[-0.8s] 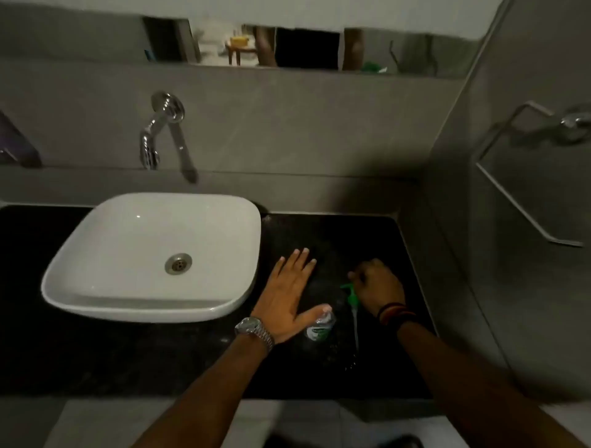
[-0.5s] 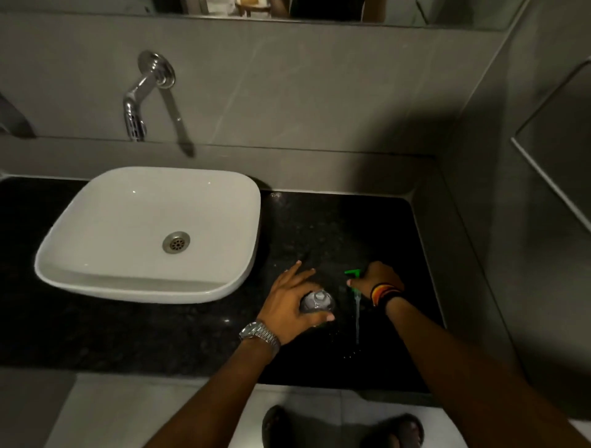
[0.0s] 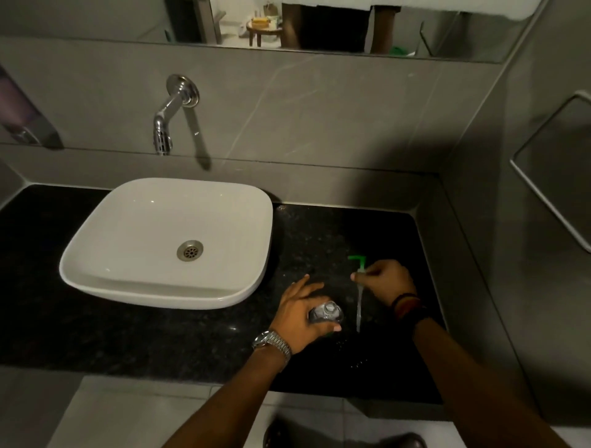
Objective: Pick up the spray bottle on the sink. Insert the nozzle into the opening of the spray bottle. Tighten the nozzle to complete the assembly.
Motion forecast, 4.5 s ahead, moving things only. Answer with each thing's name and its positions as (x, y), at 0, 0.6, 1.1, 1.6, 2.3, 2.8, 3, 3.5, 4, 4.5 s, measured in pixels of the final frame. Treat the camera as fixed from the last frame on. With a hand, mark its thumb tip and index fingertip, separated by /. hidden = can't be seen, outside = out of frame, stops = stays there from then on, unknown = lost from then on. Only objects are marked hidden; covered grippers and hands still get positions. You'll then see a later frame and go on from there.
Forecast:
green pump nozzle with tube: (361, 271) (360, 277) (329, 302) (329, 301) (332, 306) (330, 309) (329, 309) (333, 302) (334, 306) (329, 307)
right hand: (351, 277)/(364, 281) (354, 285)/(366, 277) (326, 314)/(335, 307) (324, 310)/(334, 307) (326, 320)/(331, 301) (321, 317)/(337, 306) (327, 316)/(328, 299) (322, 316)/(335, 307) (322, 315)/(335, 300) (327, 319)/(331, 302)

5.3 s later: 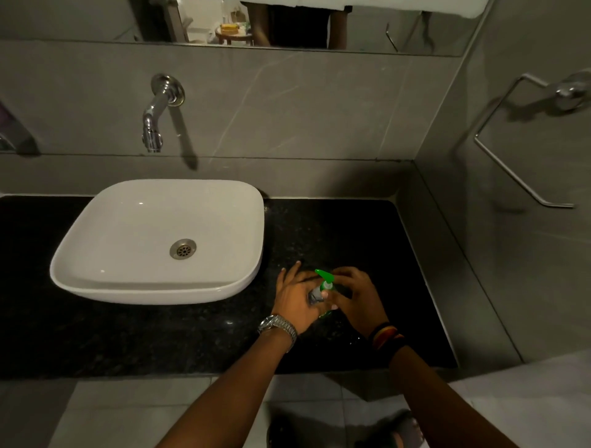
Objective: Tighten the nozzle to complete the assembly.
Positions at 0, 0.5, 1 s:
right hand: (322, 293)/(326, 281) (322, 279)/(324, 268) (337, 284)/(322, 285)

